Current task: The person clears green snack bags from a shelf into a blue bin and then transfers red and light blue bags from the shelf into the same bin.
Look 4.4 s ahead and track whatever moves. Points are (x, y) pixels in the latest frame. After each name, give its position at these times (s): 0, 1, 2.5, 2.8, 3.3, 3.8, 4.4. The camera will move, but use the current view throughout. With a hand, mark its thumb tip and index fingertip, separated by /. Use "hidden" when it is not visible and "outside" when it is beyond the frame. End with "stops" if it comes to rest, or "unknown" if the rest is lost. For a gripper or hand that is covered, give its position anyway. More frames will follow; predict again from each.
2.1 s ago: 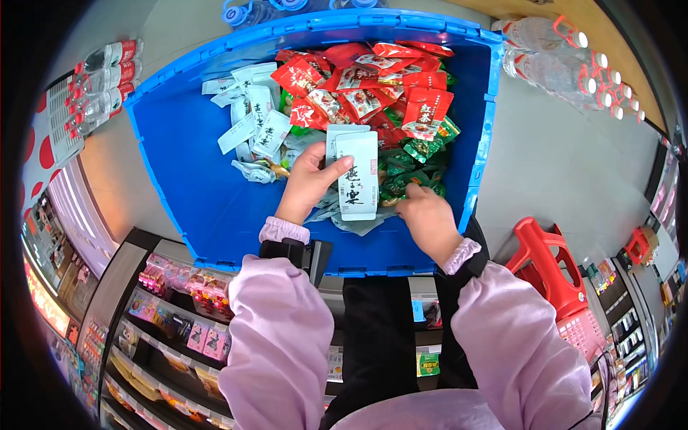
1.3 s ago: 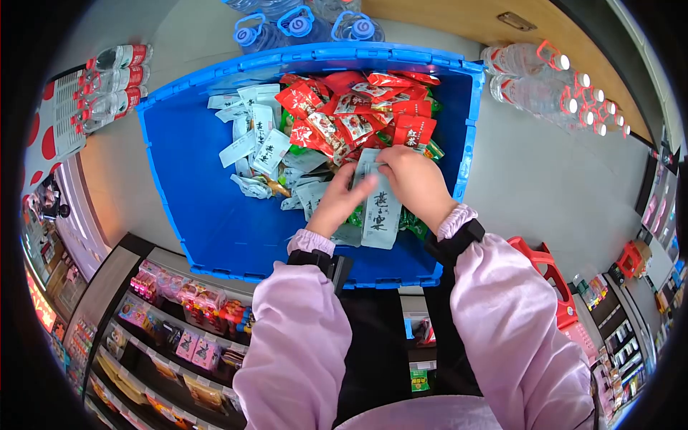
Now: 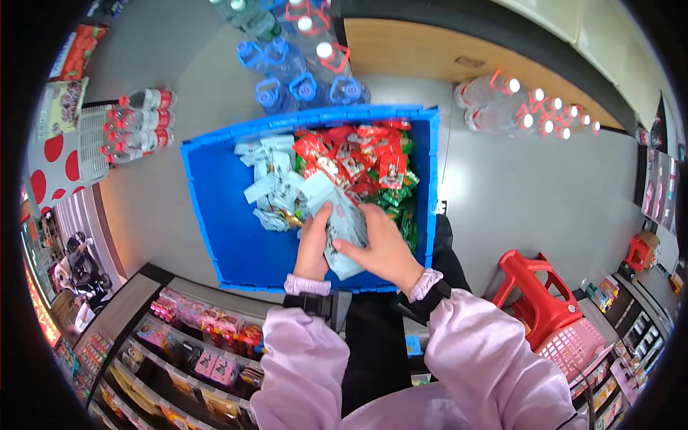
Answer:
stack of light blue snack packets: (342, 224) outside outside outside outside outside outside
left hand: (329, 205)/(337, 200) outside outside outside outside outside outside
right hand: (341, 246)/(365, 206) outside/(483, 0) outside outside outside outside outside

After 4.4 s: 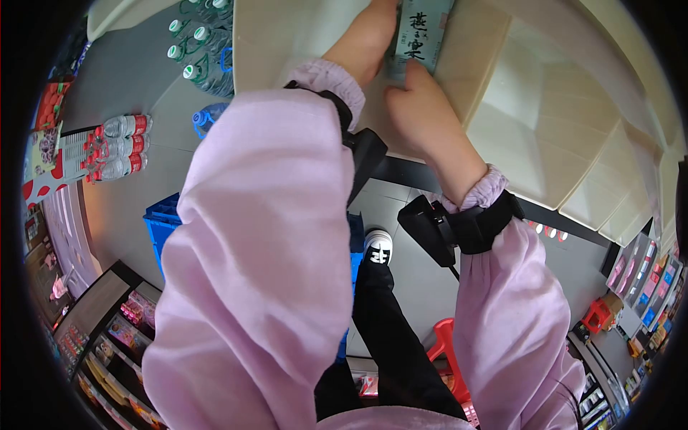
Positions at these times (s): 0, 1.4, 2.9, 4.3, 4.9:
left hand: (402, 34)/(396, 19) (245, 329)/(248, 321) (253, 309)/(254, 305) (261, 310)/(260, 296) (260, 308)/(258, 295)
right hand: (394, 89)/(398, 74) (293, 343)/(292, 328) (291, 334)/(287, 325) (262, 309)/(254, 298) (261, 307)/(260, 303)

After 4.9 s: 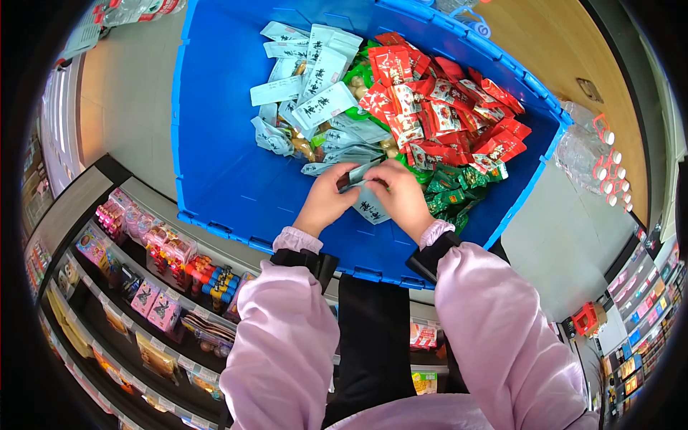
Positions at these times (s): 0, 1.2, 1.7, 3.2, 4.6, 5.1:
bunch of light blue snack packets: (371, 207) (371, 207) (371, 207) (371, 207) (347, 187) (329, 181)

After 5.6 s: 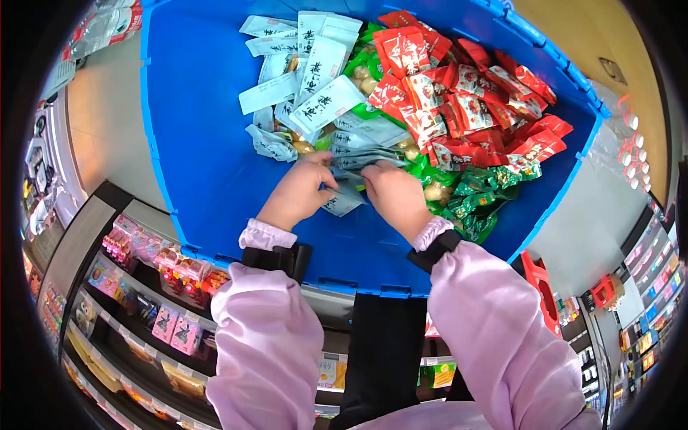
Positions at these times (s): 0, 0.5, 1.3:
bunch of light blue snack packets: (347, 185) (371, 167) (374, 166)
left hand: (330, 194)/(333, 186) (349, 185)/(347, 176) (358, 188)/(357, 180)
right hand: (371, 182)/(368, 180) (402, 175)/(405, 156) (397, 169)/(395, 162)

